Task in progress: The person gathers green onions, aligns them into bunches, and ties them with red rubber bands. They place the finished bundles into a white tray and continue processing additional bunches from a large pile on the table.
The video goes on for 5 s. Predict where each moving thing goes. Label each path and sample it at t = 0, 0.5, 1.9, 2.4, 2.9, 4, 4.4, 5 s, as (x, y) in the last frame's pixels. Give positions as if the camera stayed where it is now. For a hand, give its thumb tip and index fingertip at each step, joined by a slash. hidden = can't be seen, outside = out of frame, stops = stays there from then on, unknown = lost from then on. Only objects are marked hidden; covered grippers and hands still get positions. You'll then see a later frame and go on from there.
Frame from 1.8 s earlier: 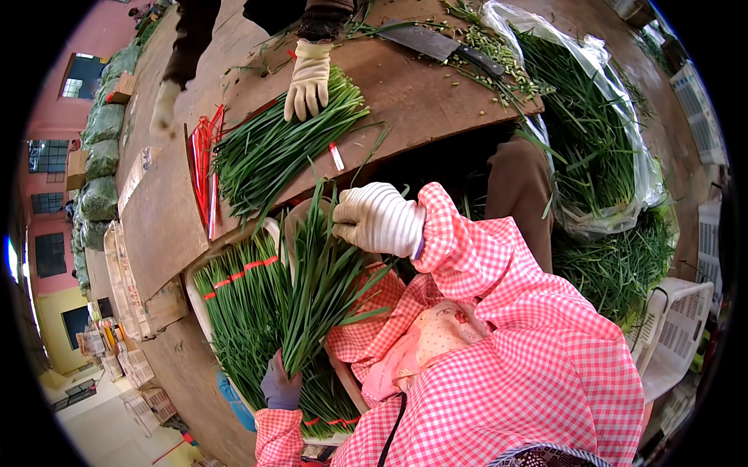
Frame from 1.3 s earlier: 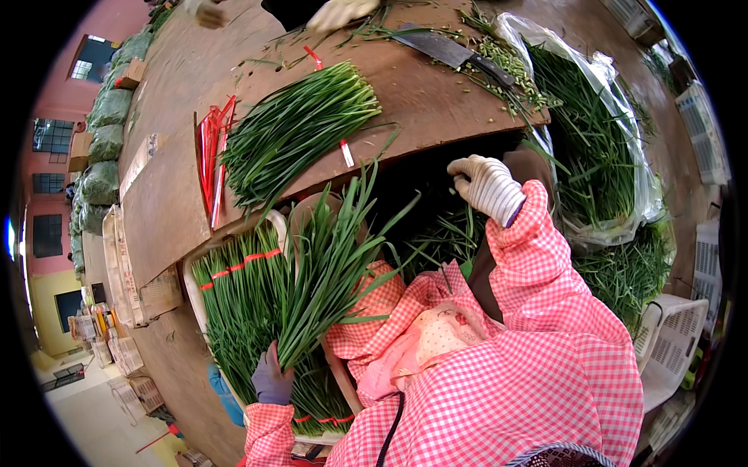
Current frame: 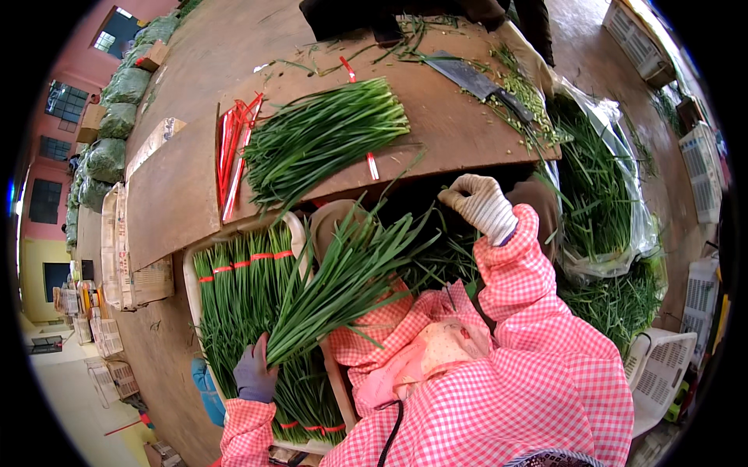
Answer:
loose bunch of green onions: (337, 286) (332, 287) (267, 248) (267, 186) (367, 170) (472, 154) (464, 67) (431, 20)
left hand: (276, 364)/(264, 331) (273, 364)/(262, 330) (242, 356)/(225, 333) (279, 321)/(266, 307) (332, 274)/(314, 253) (480, 269)/(466, 226) (500, 63)/(500, 63) (491, 57)/(467, 31)
right hand: (445, 195)/(450, 193) (405, 220)/(406, 205) (465, 213)/(480, 217) (415, 263)/(414, 243) (477, 163)/(470, 151) (466, 223)/(470, 218) (478, 192)/(470, 169) (448, 116)/(446, 62)

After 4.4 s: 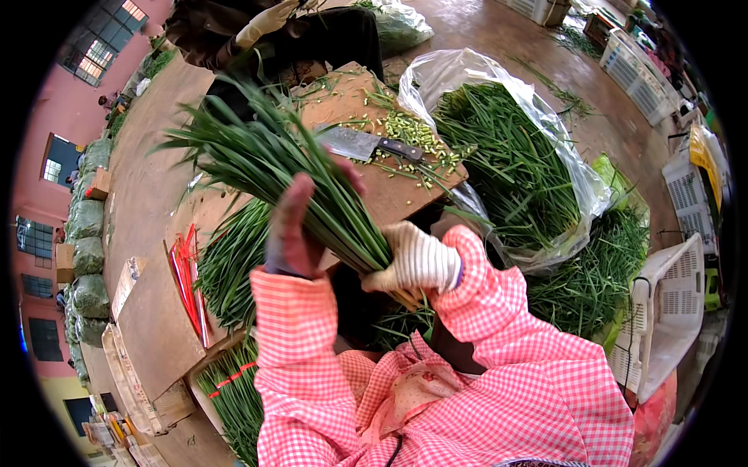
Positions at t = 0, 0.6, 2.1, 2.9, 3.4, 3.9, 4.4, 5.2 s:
loose bunch of green onions: (298, 181) (269, 130) (275, 363) (289, 352) (288, 360) (288, 369) (288, 373) (286, 376)
left hand: (310, 177)/(332, 151) (327, 144)/(305, 121) (271, 364)/(268, 354) (267, 392)/(256, 378) (259, 395)/(249, 377) (249, 392)/(245, 378) (251, 390)/(248, 375) (261, 386)/(256, 374)
right hand: (366, 282)/(356, 259) (325, 212)/(305, 156) (316, 325)/(319, 325) (332, 361)/(333, 358) (336, 294)/(329, 281) (318, 319)/(310, 310) (322, 331)/(322, 325) (343, 334)/(336, 329)

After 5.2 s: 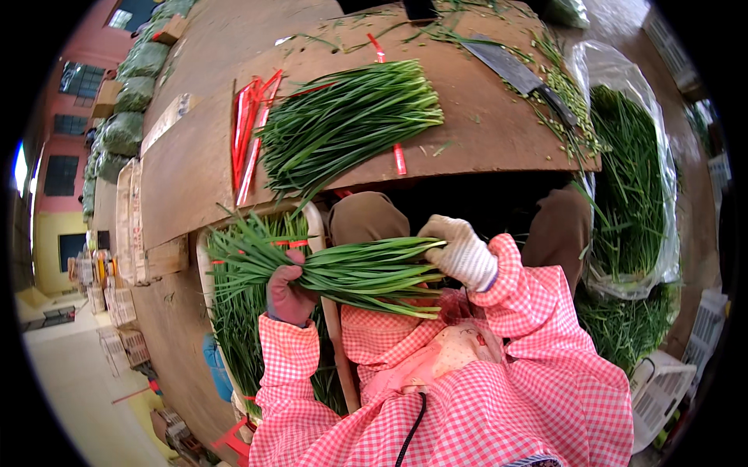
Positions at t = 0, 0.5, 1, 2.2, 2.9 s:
loose bunch of green onions: (331, 271) (323, 284) (323, 298) (312, 256) (351, 136)
left hand: (295, 272)/(297, 255) (292, 289)/(296, 278) (324, 315)/(335, 300) (287, 251)/(292, 239) (309, 133)/(308, 122)
right hand: (425, 252)/(420, 242) (505, 232)/(507, 224) (342, 244)/(331, 232) (469, 241)/(469, 196) (401, 192)/(408, 188)

